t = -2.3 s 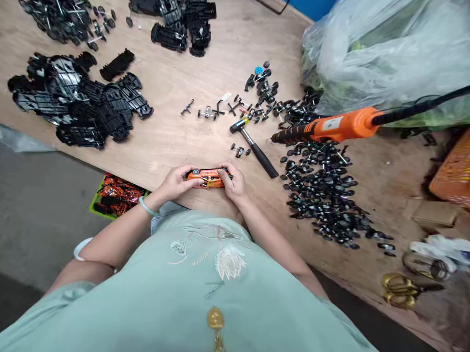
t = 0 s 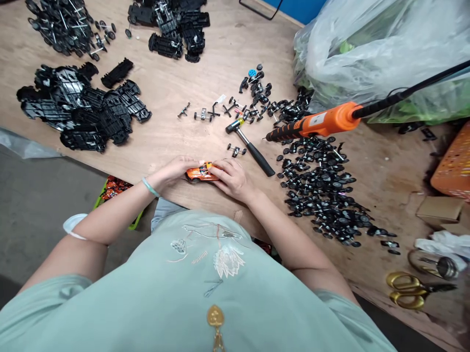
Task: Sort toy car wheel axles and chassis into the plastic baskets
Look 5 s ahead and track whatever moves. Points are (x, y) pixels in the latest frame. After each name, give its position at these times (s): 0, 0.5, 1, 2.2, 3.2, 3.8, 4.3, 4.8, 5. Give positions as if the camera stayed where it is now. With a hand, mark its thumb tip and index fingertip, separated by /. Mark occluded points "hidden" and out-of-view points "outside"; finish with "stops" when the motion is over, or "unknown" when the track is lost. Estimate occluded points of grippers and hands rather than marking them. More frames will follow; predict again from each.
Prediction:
orange toy car body: (203, 173) (206, 164) (210, 163) (193, 165) (186, 168) (186, 160) (184, 162) (184, 160) (188, 154)
black toy car chassis: (199, 180) (203, 170) (212, 168) (190, 159) (187, 154) (185, 152) (185, 152) (186, 151) (183, 147)
small black-handled hammer: (249, 146) (249, 146) (249, 146) (226, 156) hidden (217, 143) (219, 136) (217, 136) (233, 134)
left hand: (206, 161)/(200, 172) (204, 170)/(206, 162) (210, 170)/(210, 161) (195, 157)/(188, 157) (191, 145)/(190, 151) (184, 147)/(182, 151) (184, 148)/(183, 150) (185, 146)/(183, 150) (185, 141)/(186, 141)
right hand: (211, 181)/(205, 170) (209, 168)/(203, 161) (210, 168)/(211, 153) (233, 174)/(229, 157) unknown

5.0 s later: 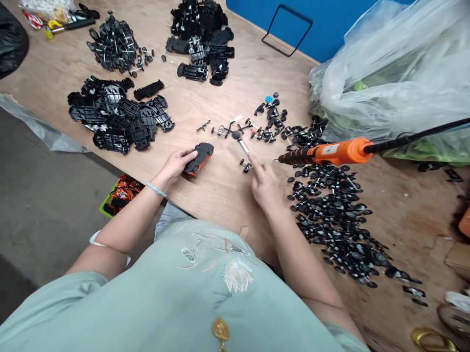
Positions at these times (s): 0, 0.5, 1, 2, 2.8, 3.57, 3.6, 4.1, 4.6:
orange toy car body: (201, 165) (242, 163) (229, 158) (230, 187) (238, 173) (259, 158) (260, 157) (247, 152) (252, 160)
black toy car chassis: (198, 158) (235, 156) (219, 158) (230, 179) (232, 171) (256, 141) (256, 142) (237, 149) (251, 144)
small black-handled hammer: (246, 152) (266, 167) stops
left hand: (201, 153)/(201, 153) (235, 164)/(224, 145) (209, 139)/(208, 145) (227, 200)/(228, 180) (234, 170)/(235, 144) (262, 209)/(261, 141) (260, 212)/(259, 147) (249, 192)/(234, 143) (274, 196)/(273, 111)
right hand: (251, 173)/(247, 156) (246, 153)/(225, 148) (230, 164)/(230, 151) (224, 198)/(229, 180) (233, 177)/(230, 158) (265, 149)/(241, 129) (265, 149)/(241, 129) (249, 143)/(237, 127) (256, 157)/(228, 137)

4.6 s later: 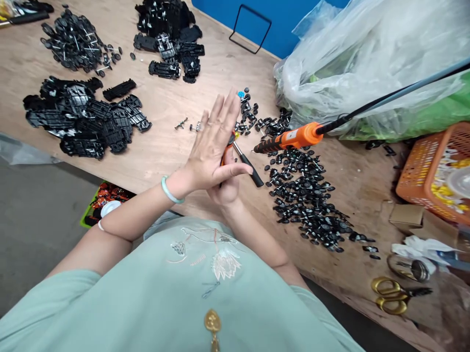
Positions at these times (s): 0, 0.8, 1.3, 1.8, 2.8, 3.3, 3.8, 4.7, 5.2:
orange toy car body: (228, 152) (251, 142) (253, 142) (240, 153) (209, 176) (209, 193) (216, 208) (215, 215) (229, 191)
black toy car chassis: (226, 136) (246, 127) (247, 127) (232, 140) (204, 175) (204, 194) (209, 205) (209, 208) (198, 171)
left hand: (247, 182)/(238, 103) (246, 208)/(219, 147) (245, 200)/(217, 145) (236, 172)/(214, 153) (206, 155)/(212, 163) (208, 211)/(211, 186) (212, 222)/(214, 202) (208, 227)/(214, 205) (197, 173)/(195, 162)
right hand: (230, 148)/(204, 132) (260, 131)/(226, 115) (264, 130)/(232, 118) (232, 140)/(210, 137) (202, 196)/(206, 165) (202, 208)/(206, 182) (203, 217)/(208, 198) (205, 221)/(211, 203) (234, 198)/(242, 185)

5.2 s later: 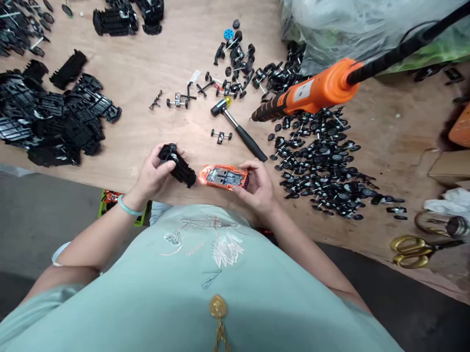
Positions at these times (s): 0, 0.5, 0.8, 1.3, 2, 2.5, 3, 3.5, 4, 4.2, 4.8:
orange toy car body: (224, 177) (226, 155) (216, 157) (221, 156) (221, 156) (218, 158) (202, 168) (193, 178) (190, 191) (191, 198) (193, 177)
black toy car chassis: (178, 165) (185, 154) (194, 168) (197, 180) (142, 140) (82, 130) stops
small black toy car spoiler: hidden hidden hidden hidden hidden hidden (227, 172) (209, 158) (206, 184) (209, 191) (213, 173)
left hand: (179, 166)/(179, 150) (177, 149)/(169, 131) (186, 157)/(180, 141) (203, 178)/(203, 169) (141, 139)/(129, 129) (160, 134)/(150, 119) (206, 172)/(197, 157) (198, 176)/(190, 171) (207, 192)/(205, 174) (207, 200)/(208, 184) (204, 193)/(199, 169)
right hand: (230, 187)/(238, 168) (238, 166)/(244, 156) (211, 166)/(215, 153) (199, 167)/(201, 155) (168, 157)/(163, 141) (216, 165)/(221, 142) (222, 145)/(210, 157) (207, 161)/(211, 156) (206, 183)/(207, 184) (211, 191)/(210, 192) (222, 183)/(215, 178)

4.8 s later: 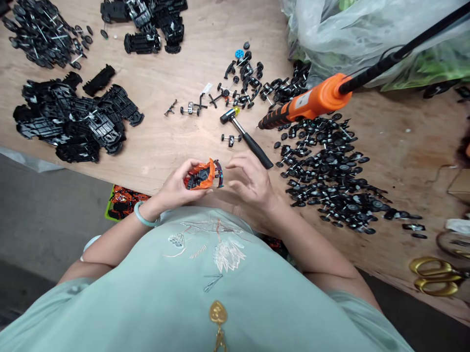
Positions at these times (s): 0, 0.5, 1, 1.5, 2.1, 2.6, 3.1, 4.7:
orange toy car body: (201, 176) (203, 177) (198, 197) (207, 194) (231, 192) (235, 191) (279, 163) (318, 274)
small black toy car spoiler: (220, 174) (219, 167) (221, 185) (223, 180) (246, 189) (265, 197) hidden (319, 282)
left hand: (211, 192)/(207, 170) (215, 192)/(206, 173) (204, 199)/(208, 200) (213, 203)/(214, 193) (241, 200)/(231, 179) (243, 163)/(245, 166) (300, 149)/(290, 148) (349, 267)/(337, 256)
right hand: (228, 181)/(221, 178) (218, 169)/(221, 186) (220, 194)/(216, 203) (221, 191)/(220, 194) (241, 177)/(234, 187) (283, 179)/(261, 177) (323, 106)/(326, 108) (329, 275)/(318, 255)

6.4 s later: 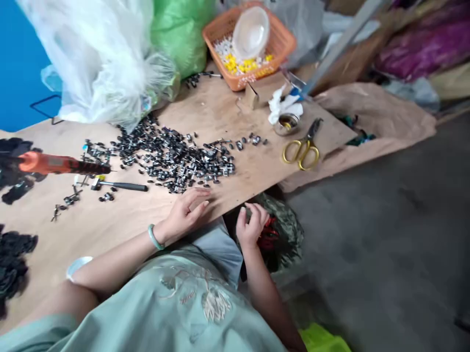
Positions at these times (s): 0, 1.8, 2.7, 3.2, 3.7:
translucent white plastic bag of greens: (103, 64) (93, 42) (97, 60) stops
pile of black wheel axles: (170, 156) (170, 156) (169, 160) (145, 158) hidden
wheel axle with white gearbox: (70, 199) (70, 199) (70, 199) (70, 199) (86, 202)
left hand: (206, 204)/(211, 198) (139, 98)/(123, 90) (146, 140)/(139, 132) (109, 187)/(115, 180) (90, 209)/(91, 204)
right hand: (243, 209)/(244, 205) (192, 88)/(189, 87) (144, 134)/(146, 135) (111, 154)/(108, 157) unknown

